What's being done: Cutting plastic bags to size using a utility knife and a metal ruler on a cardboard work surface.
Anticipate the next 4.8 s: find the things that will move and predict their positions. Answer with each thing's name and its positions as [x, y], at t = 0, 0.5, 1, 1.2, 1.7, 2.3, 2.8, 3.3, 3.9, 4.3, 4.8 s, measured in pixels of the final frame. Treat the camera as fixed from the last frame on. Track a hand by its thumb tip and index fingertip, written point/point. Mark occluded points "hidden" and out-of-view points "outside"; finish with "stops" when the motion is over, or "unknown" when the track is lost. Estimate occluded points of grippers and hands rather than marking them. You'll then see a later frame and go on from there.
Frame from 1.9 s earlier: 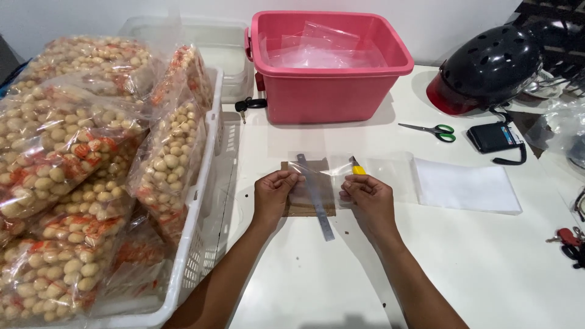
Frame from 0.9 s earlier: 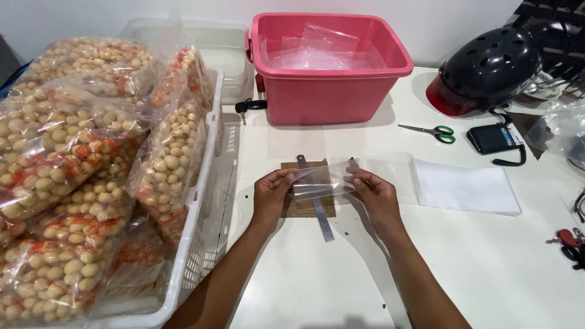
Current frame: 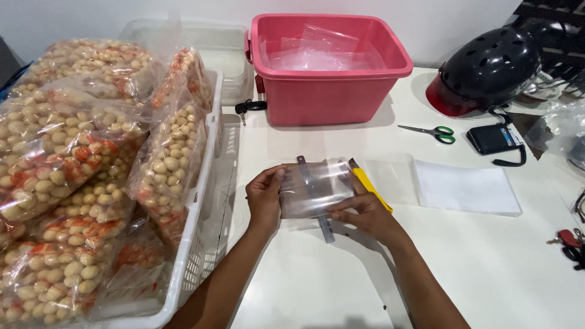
clear plastic bag: [316, 188] [315, 187] [320, 192] [321, 192] [322, 191] [323, 193] [315, 203] [318, 210] [322, 203] [325, 198] [318, 187]
left hand: [282, 170]/[287, 166] [287, 171]/[304, 173] [312, 192]/[308, 177] [314, 196]/[308, 179] [311, 191]/[305, 180] [311, 188]/[308, 181] [305, 180]/[306, 178] [310, 186]/[310, 184] [305, 180]/[305, 176] [316, 195]/[312, 190] [307, 186]/[306, 181]
right hand: [331, 215]/[326, 208] [326, 211]/[321, 206] [339, 193]/[352, 170] [341, 191]/[343, 183] [341, 192]/[347, 177] [342, 193]/[352, 176] [333, 222]/[343, 170] [350, 200]/[351, 198] [336, 204]/[338, 194] [332, 204]/[338, 187] [349, 187]/[355, 169]

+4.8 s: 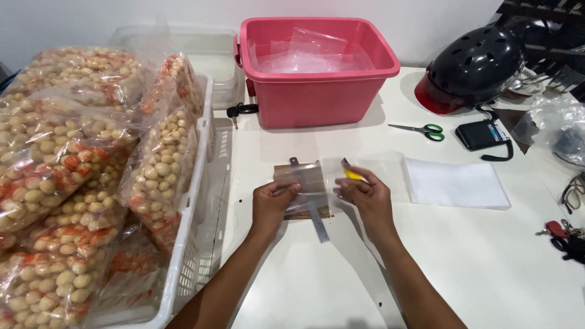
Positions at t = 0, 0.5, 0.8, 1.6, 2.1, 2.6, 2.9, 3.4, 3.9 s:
clear plastic bag: [311, 187] [293, 173] [291, 173] [309, 180] [308, 178] [327, 36] [304, 57] [304, 57] hidden
metal ruler: [309, 200] [309, 200] [309, 200] [309, 200] [309, 200] [309, 200] [309, 200] [309, 200] [295, 202]
left hand: [301, 187]/[299, 181] [286, 177]/[285, 173] [288, 177]/[288, 174] [296, 183]/[294, 179] [296, 182]/[294, 176] [304, 206]/[302, 194] [309, 205]/[302, 187] [315, 212]/[306, 183] [303, 211]/[290, 181]
right hand: [342, 185]/[347, 167] [302, 213]/[296, 192] [328, 193]/[323, 178] [326, 195]/[330, 181] [339, 176]/[336, 174] [354, 29]/[359, 25] [321, 90]/[342, 59] [338, 203]/[335, 189] [331, 193]/[322, 182]

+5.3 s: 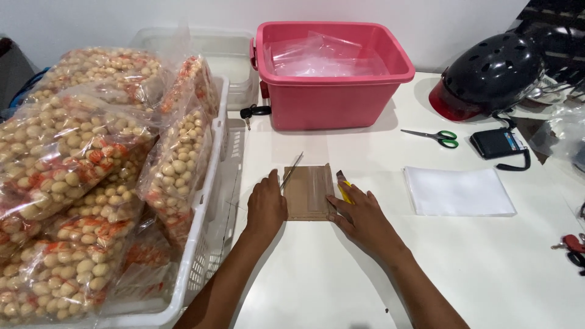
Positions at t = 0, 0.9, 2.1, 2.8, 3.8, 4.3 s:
metal ruler: [287, 177] [279, 165] [308, 173] [305, 175] [313, 174] [305, 176]
yellow utility knife: [348, 194] [324, 192] [370, 183] [441, 187] [457, 197] [457, 197]
folded stack of plastic tubing: [459, 191] [434, 190] [435, 186] [490, 187] [519, 188] [519, 188]
left hand: [279, 197]/[275, 175] [273, 184]/[276, 178] [295, 195]/[297, 187] [290, 199]/[292, 191] [298, 196]/[300, 185] [292, 200]/[292, 191]
right hand: [329, 215]/[326, 199] [298, 226]/[300, 197] [355, 197]/[360, 181] [419, 192]/[431, 182] [391, 192]/[391, 175] [325, 226]/[313, 217]

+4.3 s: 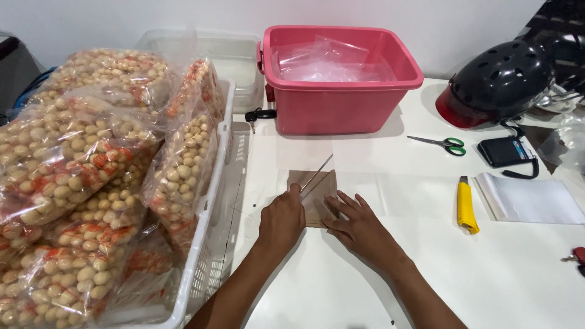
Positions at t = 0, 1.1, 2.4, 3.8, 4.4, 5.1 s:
metal ruler: [310, 182] [295, 181] [331, 198] [331, 207] [330, 203] [325, 204]
left hand: [296, 206]/[297, 197] [287, 216]/[285, 193] [331, 211]/[329, 207] [314, 208]/[314, 193] [324, 198]/[329, 184] [328, 209]/[326, 186]
right hand: [330, 233]/[317, 224] [328, 231]/[324, 223] [330, 220]/[338, 213] [327, 224]/[325, 204] [326, 223]/[325, 201] [440, 202]/[447, 187]

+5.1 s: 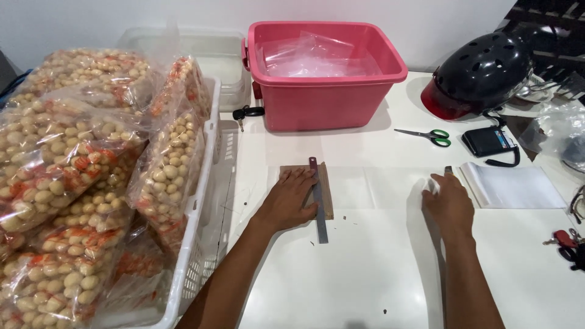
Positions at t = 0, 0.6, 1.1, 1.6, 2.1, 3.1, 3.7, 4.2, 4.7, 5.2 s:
yellow utility knife: [452, 189] [450, 188] [452, 170] [335, 181] [331, 182] [331, 208] [339, 183] [327, 178] [322, 176] [336, 239]
left hand: [318, 204]/[316, 182] [313, 208]/[314, 178] [315, 209]/[314, 177] [319, 211]/[314, 182] [322, 219]/[314, 182] [322, 224]/[312, 181] stops
right hand: [426, 193]/[433, 177] [445, 194]/[446, 181] [449, 181]/[442, 166] [336, 193]/[333, 170] [331, 187]/[326, 172] [335, 214]/[332, 205] [343, 190]/[340, 173] [329, 184]/[327, 171] [324, 181]/[324, 170] [350, 250]/[337, 253]

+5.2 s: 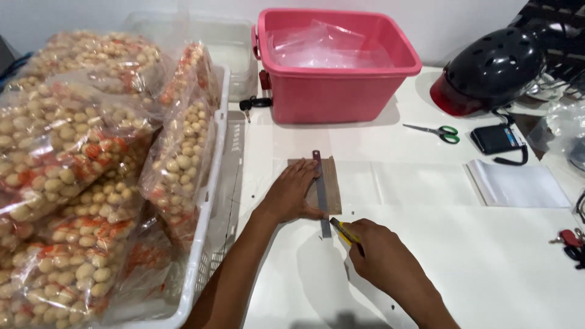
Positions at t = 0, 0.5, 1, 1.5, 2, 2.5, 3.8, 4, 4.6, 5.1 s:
clear plastic bag: hidden [301, 184] [298, 185] [302, 177] [314, 171] [320, 166] [327, 177] [325, 174] [311, 175] [324, 168]
metal ruler: [322, 194] [322, 194] [320, 198] [319, 208] stops
yellow utility knife: [347, 235] [368, 168] [391, 171] [385, 185] stops
left hand: [327, 222]/[319, 170] [328, 219]/[319, 174] [316, 185]/[317, 163] [310, 164]/[313, 147] [342, 193]/[306, 144] [306, 168]/[302, 168] [305, 167]/[304, 167] [297, 167]/[301, 164] [282, 158]/[289, 165] [311, 174]/[302, 143]
right hand: [359, 246]/[346, 249] [336, 187]/[356, 169] [361, 182]/[379, 171] [354, 180]/[350, 165] [341, 180]/[347, 180] [344, 175]/[345, 169] [346, 172]/[348, 167] [347, 170]/[349, 170] [330, 194]/[330, 195] [333, 188]/[349, 177]

